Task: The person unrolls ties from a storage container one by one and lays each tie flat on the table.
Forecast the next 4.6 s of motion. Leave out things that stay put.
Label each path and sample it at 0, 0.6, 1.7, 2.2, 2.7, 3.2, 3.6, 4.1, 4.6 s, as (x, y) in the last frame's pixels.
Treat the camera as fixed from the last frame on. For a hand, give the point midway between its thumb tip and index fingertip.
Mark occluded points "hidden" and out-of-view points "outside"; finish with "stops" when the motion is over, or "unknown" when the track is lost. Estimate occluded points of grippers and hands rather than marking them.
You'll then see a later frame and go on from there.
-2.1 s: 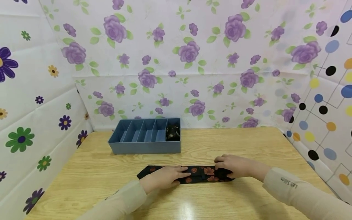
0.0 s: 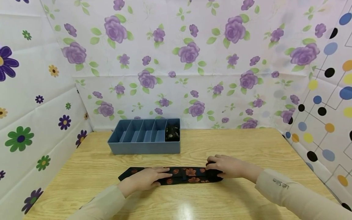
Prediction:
black tie with red flowers: (176, 175) (172, 175) (172, 174) (172, 174) stops
left hand: (165, 178) (161, 179) (180, 182) stops

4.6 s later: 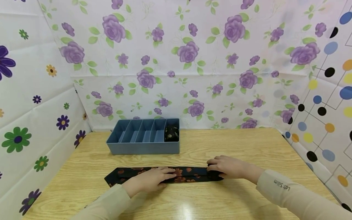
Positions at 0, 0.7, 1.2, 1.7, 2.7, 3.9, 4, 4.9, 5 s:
right hand: (210, 171) (211, 171) (212, 171) (212, 171) (213, 172) (217, 171) stops

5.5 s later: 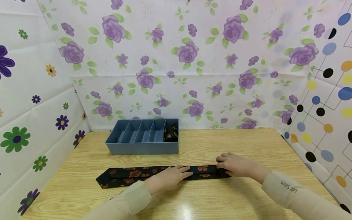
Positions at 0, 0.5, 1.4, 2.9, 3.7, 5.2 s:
black tie with red flowers: (165, 172) (166, 172) (167, 172) (169, 172) (172, 172) (176, 172)
left hand: (186, 176) (188, 178) (195, 177) stops
right hand: (218, 169) (220, 168) (225, 168) (230, 170) (232, 168) (245, 167)

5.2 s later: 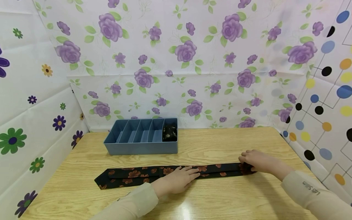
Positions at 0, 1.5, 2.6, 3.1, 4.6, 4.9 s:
right hand: (244, 166) (249, 166) (248, 168) (246, 169) (253, 168) (257, 167)

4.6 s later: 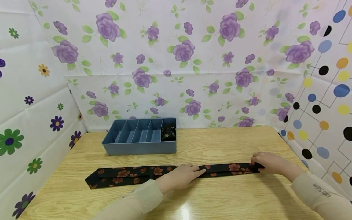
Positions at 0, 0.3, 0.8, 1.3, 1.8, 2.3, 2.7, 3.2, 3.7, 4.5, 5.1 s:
black tie with red flowers: (175, 172) (176, 172) (178, 172) (181, 172) (184, 172) stops
left hand: (198, 175) (198, 176) (198, 177) (195, 174) (195, 175) (192, 175) (187, 174) (183, 177) (182, 178) (173, 160) (157, 139)
right hand: (252, 167) (255, 166) (259, 166) (261, 164) (269, 168) unknown

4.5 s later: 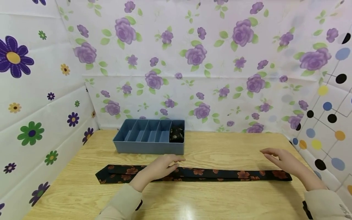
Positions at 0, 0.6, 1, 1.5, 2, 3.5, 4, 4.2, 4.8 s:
left hand: (181, 161) (167, 139) (166, 131) (168, 134) stops
right hand: (257, 152) (225, 135) (198, 131) (178, 132) (172, 133) stops

